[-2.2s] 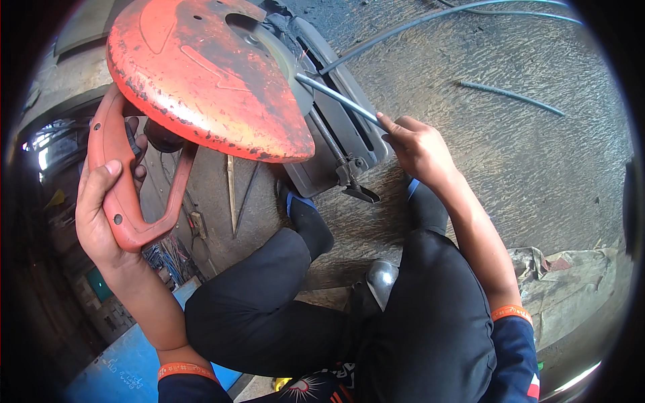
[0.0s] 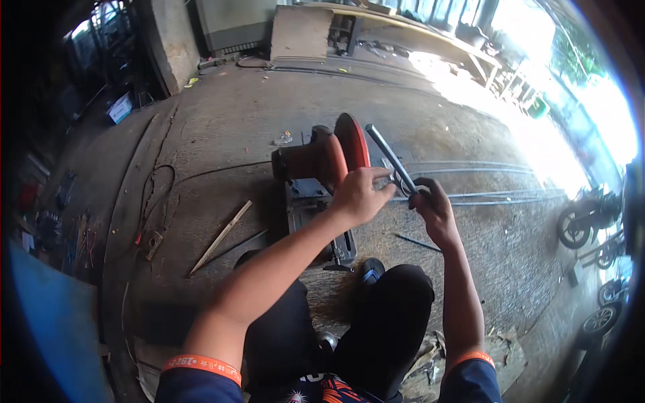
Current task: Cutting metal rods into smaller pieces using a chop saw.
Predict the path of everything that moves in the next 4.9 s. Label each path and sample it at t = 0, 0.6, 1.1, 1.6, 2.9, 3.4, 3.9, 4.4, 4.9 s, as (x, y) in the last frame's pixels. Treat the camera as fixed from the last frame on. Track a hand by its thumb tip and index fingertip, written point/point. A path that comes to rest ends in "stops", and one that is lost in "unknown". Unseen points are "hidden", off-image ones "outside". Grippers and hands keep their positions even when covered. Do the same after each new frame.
short gray metal rod: (397, 166) (316, 147) (324, 148) (328, 152) (311, 146) (315, 157) (319, 157) (319, 150) (322, 159)
left hand: (389, 186)/(388, 175) (273, 136)/(281, 135) (252, 137)/(262, 140) (251, 138)/(263, 145) (262, 130)/(289, 123) (241, 130)/(275, 120) (230, 134)/(270, 129) (235, 134)/(266, 127) (236, 134)/(260, 125)
right hand: (414, 197)/(411, 185) (311, 179)/(313, 172) (340, 144)/(335, 137) (327, 151)/(324, 147) (401, 135)/(371, 132) (430, 143)/(383, 124) (433, 152)/(375, 131) (425, 148)/(371, 128) (415, 144)/(368, 125)

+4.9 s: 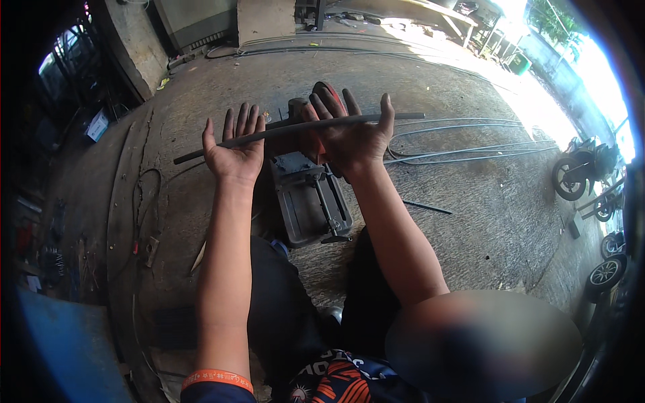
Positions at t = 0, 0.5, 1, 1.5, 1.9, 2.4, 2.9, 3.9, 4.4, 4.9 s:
left hand: (208, 118)/(231, 107) (213, 119)/(232, 112) (214, 120)/(237, 120) (210, 118)/(233, 109) (220, 121)/(239, 118) (223, 122)/(243, 124) (217, 119)/(238, 114) (218, 122)/(244, 115) (221, 116)/(240, 105) (236, 102)/(246, 117)
right hand: (392, 98)/(342, 87) (379, 97)/(339, 90) (376, 100)/(340, 91) (378, 100)/(341, 92) (373, 102)/(339, 104) (374, 103)/(343, 105) (377, 100)/(345, 97) (381, 101)/(345, 100) (382, 97)/(348, 94) (381, 97)/(365, 107)

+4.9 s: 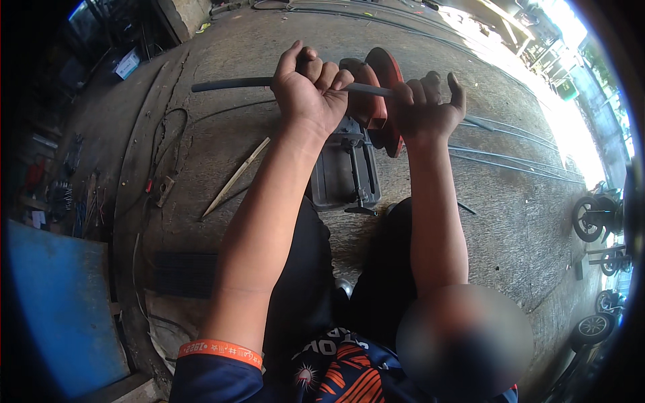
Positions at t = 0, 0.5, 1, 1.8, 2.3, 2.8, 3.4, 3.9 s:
short gray metal rod: (356, 87) (360, 85) (379, 99) (369, 90) (371, 87) (368, 87) (361, 88) (370, 88)
left hand: (299, 40)/(308, 57) (303, 41)/(313, 54) (306, 70)/(315, 73) (286, 76)/(304, 80) (286, 78)/(305, 86) (285, 77)/(304, 84) (316, 50)/(328, 39) (380, 75)/(386, 36)
right hand: (453, 76)/(435, 81) (461, 73)/(447, 91) (449, 74)/(433, 78) (410, 79)/(394, 79) (389, 78)/(388, 80) (385, 77)/(386, 80) (472, 85)/(433, 58) (477, 90)/(448, 64)

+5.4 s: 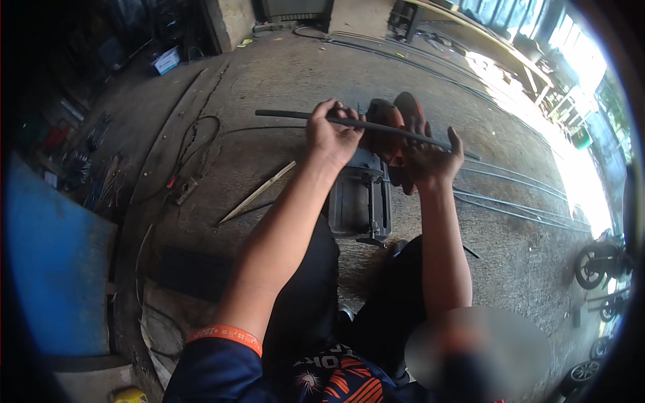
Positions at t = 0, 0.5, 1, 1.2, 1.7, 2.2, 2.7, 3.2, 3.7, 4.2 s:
short gray metal rod: (373, 126) (377, 129) (371, 127) (369, 130) (373, 129) (376, 128) (370, 131) (284, 120) (189, 228) (197, 260)
left hand: (330, 99)/(338, 106) (346, 90)/(359, 102) (322, 100)/(336, 104) (335, 94)/(342, 98) (335, 99)/(342, 102) (327, 105)/(340, 114) (318, 108)/(329, 114) (223, 100)/(229, 107) (169, 215)/(180, 216) (189, 253)/(181, 255)
right hand: (452, 129)/(424, 118) (463, 132)/(442, 122) (446, 126)/(422, 120) (453, 128)/(434, 122) (453, 128)/(433, 121) (447, 126)/(423, 115) (439, 129)/(418, 121) (351, 110)/(330, 112) (228, 236)/(226, 234) (226, 267)/(226, 264)

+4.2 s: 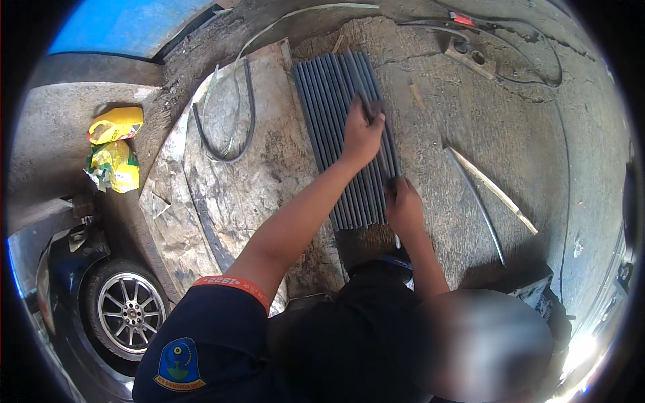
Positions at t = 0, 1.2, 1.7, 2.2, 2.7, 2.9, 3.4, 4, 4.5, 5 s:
short gray metal rod: (379, 136) (393, 134) (396, 149) (396, 149) (396, 149) (396, 149) (396, 149) hidden hidden hidden
vise screw with T-handle: hidden hidden hidden hidden hidden hidden hidden (445, 347) (444, 366) (444, 366)
left hand: (385, 115)/(370, 95) (363, 123)/(360, 104) (363, 123)/(359, 108) (365, 123)/(360, 107) (364, 123)/(359, 106) (363, 124)/(358, 107) (447, 212)/(468, 207) outside outside outside
right hand: (388, 189)/(393, 184) (394, 220)/(390, 206) (390, 232)/(386, 218) (376, 249)/(376, 229) (376, 248)/(381, 221) (381, 242)/(385, 214) (476, 261)/(492, 247) (450, 340)/(447, 331) (395, 280)/(396, 275) (414, 315)/(416, 312)

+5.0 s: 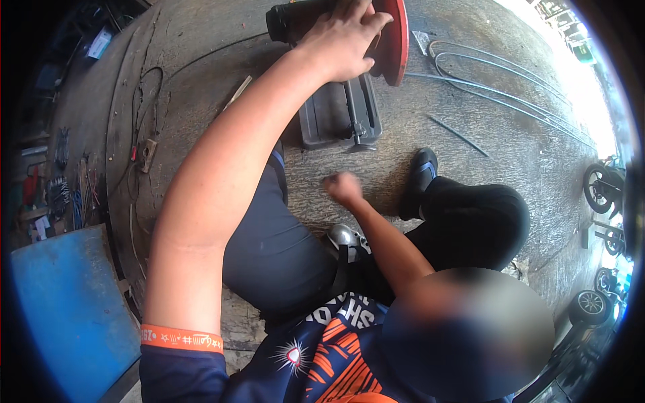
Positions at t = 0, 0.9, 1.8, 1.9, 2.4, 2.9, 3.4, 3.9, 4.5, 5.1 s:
left hand: (366, 58)/(384, 11) (366, 42)/(382, 17) (361, 37)/(384, 11) (362, 41)/(385, 9) (366, 48)/(388, 6) (368, 50)/(390, 5) (367, 51)/(390, 5) (363, 46)/(387, 4) (363, 52)/(383, 11) unknown
right hand: (328, 187)/(332, 183) (365, 140)/(362, 145) (299, 197)/(303, 188) (334, 168)/(353, 163) (316, 177)/(325, 160) (351, 152)/(368, 151) (355, 156)/(363, 152) (348, 155)/(348, 153) (366, 152)/(361, 152) (357, 159)/(361, 153)

